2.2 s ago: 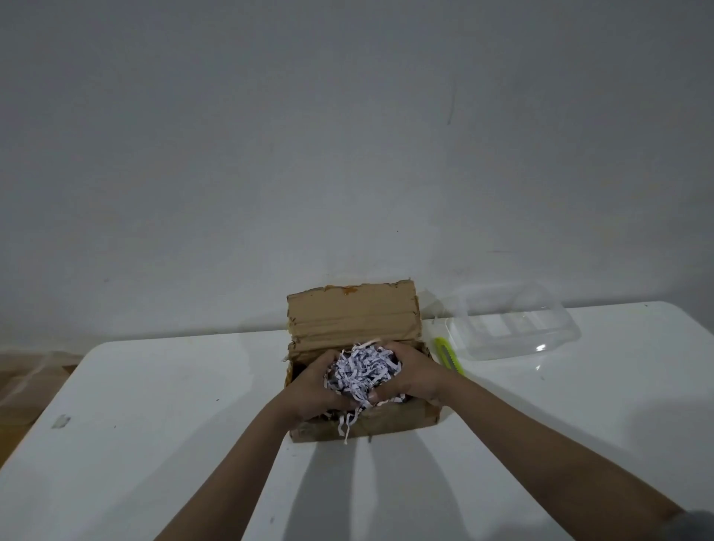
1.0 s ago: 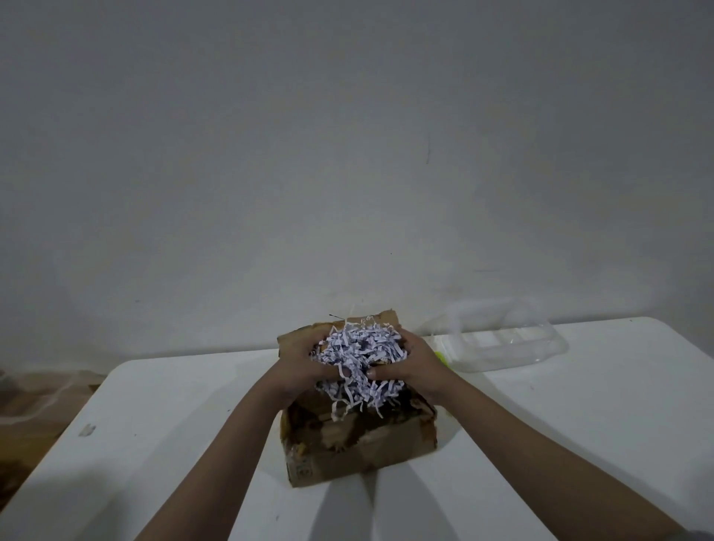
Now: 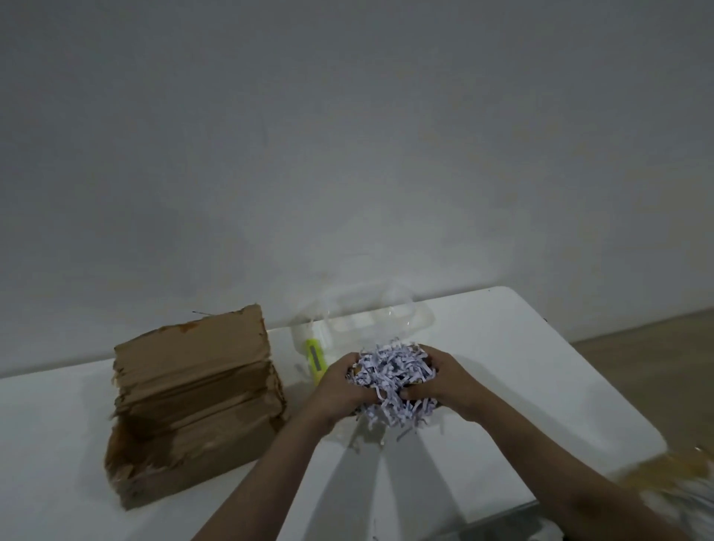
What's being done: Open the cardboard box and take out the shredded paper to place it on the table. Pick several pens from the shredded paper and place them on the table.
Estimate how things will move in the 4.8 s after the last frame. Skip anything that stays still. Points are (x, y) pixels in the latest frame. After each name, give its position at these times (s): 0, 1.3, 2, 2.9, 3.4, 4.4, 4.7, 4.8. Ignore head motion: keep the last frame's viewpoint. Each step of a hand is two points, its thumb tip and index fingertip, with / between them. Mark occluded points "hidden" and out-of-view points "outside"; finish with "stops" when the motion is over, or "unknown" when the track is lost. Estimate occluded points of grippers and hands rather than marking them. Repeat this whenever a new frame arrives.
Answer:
brown cardboard box: (195, 407) (195, 407) (202, 400) (207, 406) (207, 407) (208, 408) (205, 433) (208, 434)
bundle of white shredded paper: (393, 384) (407, 403) stops
left hand: (384, 400)/(377, 368) (338, 397)/(333, 372) (150, 430)/(143, 391) (173, 471)/(131, 406) (169, 463)/(130, 402) (183, 448)/(146, 414) (175, 453)/(166, 460) (183, 460)/(173, 461)
right hand: (401, 399)/(392, 358) (397, 367)/(386, 360) (218, 415)/(211, 404) (210, 447)/(211, 436) (197, 424)/(197, 418) (239, 415)/(241, 397) (272, 413)/(256, 390) (279, 408)/(260, 387)

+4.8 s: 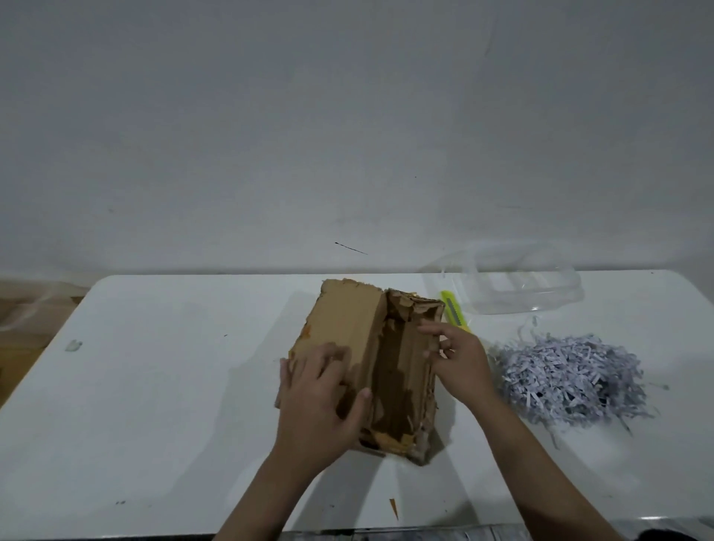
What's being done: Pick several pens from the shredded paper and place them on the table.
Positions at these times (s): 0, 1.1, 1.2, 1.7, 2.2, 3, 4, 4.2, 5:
brown cardboard box: (366, 366) (347, 348) (341, 348) stops
bundle of white shredded paper: (569, 380) (569, 380) (569, 380) (569, 380) (579, 375) (580, 374) (557, 371) (544, 373) (559, 374)
black pen and green pen bunch: hidden hidden hidden hidden hidden hidden (604, 394) (615, 383) (663, 313)
left hand: (365, 388)/(350, 386) (323, 360)/(326, 343) (334, 357)/(323, 331) (437, 341)/(414, 310) (578, 381)/(585, 353) (573, 393)/(562, 365) (534, 403)/(514, 363) (533, 403)/(512, 364) (540, 403)/(507, 364)
right hand: (428, 355)/(415, 331) (389, 378)/(387, 370) (379, 383)/(377, 375) (474, 354)/(471, 346) (593, 376)/(582, 362) (598, 389)/(588, 382) (599, 408)/(596, 391) (634, 381)/(625, 369) (672, 323)/(674, 321)

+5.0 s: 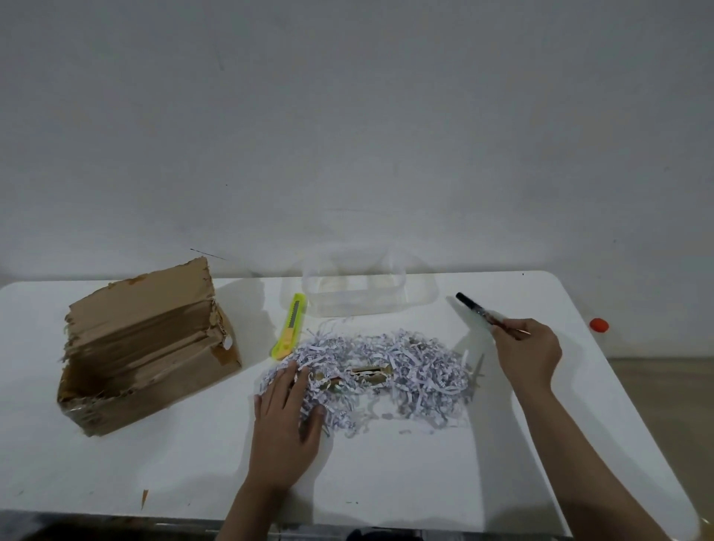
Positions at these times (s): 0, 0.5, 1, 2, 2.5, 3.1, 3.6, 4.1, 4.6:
gold boxed pen and green pen bunch: (363, 376) (363, 376) (363, 375) (371, 366) (369, 348) (430, 314) (470, 327) stops
left hand: (320, 405)/(308, 366) (319, 405)/(308, 367) (317, 403)/(307, 367) (317, 403)/(306, 367) (317, 403)/(306, 368) (319, 404)/(307, 366) (320, 407)/(309, 369) (302, 385)/(270, 355) (333, 371)/(331, 344)
right hand: (496, 326)/(498, 324) (451, 333)/(452, 322) (370, 381)/(370, 365) (381, 349)/(376, 352) (393, 347)/(385, 337) (450, 331)/(449, 319) (481, 346)/(484, 338) (402, 402)/(423, 328) (355, 384)/(361, 338)

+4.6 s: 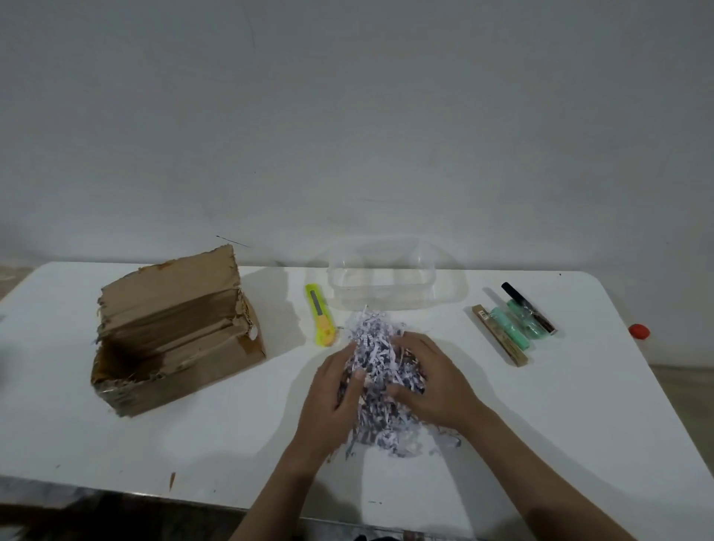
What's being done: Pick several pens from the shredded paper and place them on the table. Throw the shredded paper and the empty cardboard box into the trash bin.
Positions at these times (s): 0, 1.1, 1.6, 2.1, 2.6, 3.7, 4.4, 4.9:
bundle of white shredded paper: (382, 385) (380, 399) (372, 391) (379, 399) (387, 390) (382, 407) (548, 464) outside
left hand: (360, 368)/(359, 340) (321, 278)/(319, 264) (322, 268)/(325, 272) (325, 306)/(325, 311) (356, 331)/(352, 309) (369, 345)/(387, 331) (565, 408)/(602, 439) outside
right hand: (384, 384)/(388, 335) (351, 365)/(345, 340) (348, 364)/(344, 339) (355, 358)/(350, 332) (419, 346)/(420, 318) (395, 347)/(388, 328) (625, 455)/(607, 425) outside

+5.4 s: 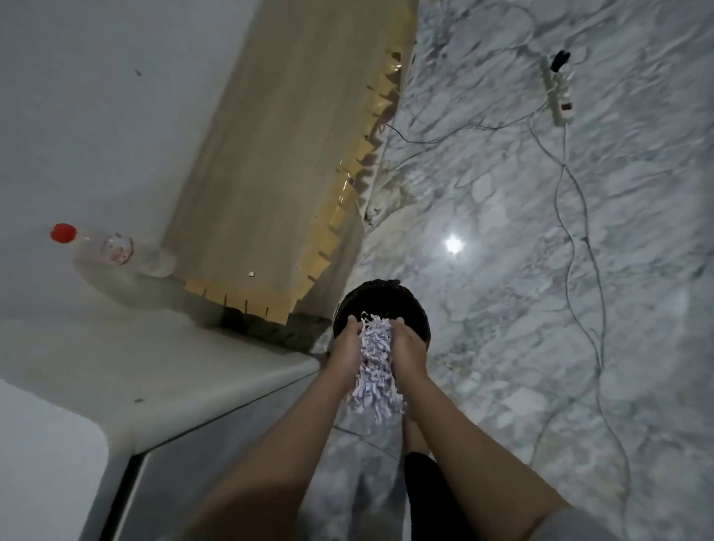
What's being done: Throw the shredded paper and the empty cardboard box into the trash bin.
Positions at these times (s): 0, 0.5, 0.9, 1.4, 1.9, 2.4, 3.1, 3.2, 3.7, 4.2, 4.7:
bundle of white shredded paper: (376, 366) (379, 342) stops
left hand: (355, 314)/(372, 327) (348, 310)/(355, 323) (329, 336)/(337, 339) outside outside outside outside outside outside outside outside
right hand: (396, 318)/(377, 335) (398, 306)/(394, 317) (382, 334)/(377, 334) outside outside outside outside outside outside outside outside

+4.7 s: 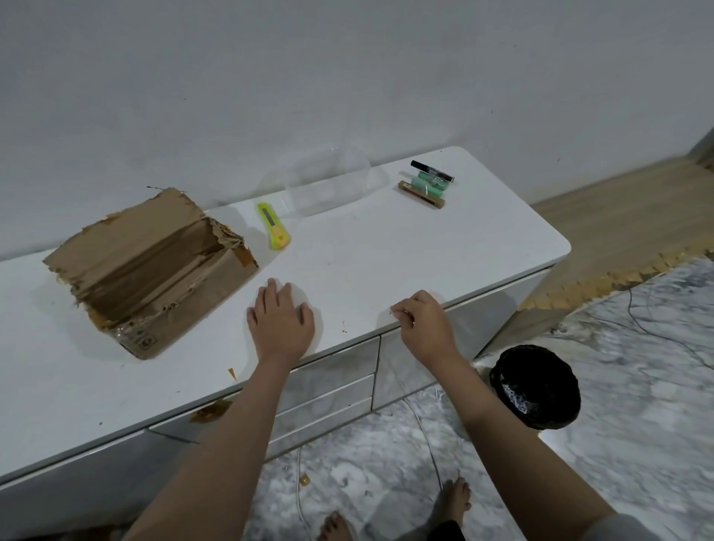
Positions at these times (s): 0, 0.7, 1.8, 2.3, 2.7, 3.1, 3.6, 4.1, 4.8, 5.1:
brown cardboard box: (153, 271) (153, 271) (153, 271) (153, 271) (153, 271) (174, 282) (194, 270) (216, 288) (343, 242) (480, 256)
thin stray paper strip: (394, 309) (464, 300) hidden hidden hidden hidden hidden hidden hidden hidden
left hand: (301, 307)/(284, 288) (402, 294)/(389, 271) (547, 301)/(536, 255) (549, 277)/(540, 248) (393, 252)/(379, 234) (129, 281)/(85, 284) (55, 254)/(54, 253) (96, 281)/(106, 269) (281, 239)/(272, 213) (468, 241)/(457, 218)
right hand: (402, 312)/(395, 312) (467, 302)/(465, 301) (633, 333)/(623, 325) (619, 291)/(614, 285) (445, 233)/(440, 223) (237, 220)/(230, 209) (184, 192)/(189, 189) (198, 219)/(196, 210) (366, 213)/(370, 187) (562, 243)/(575, 217)

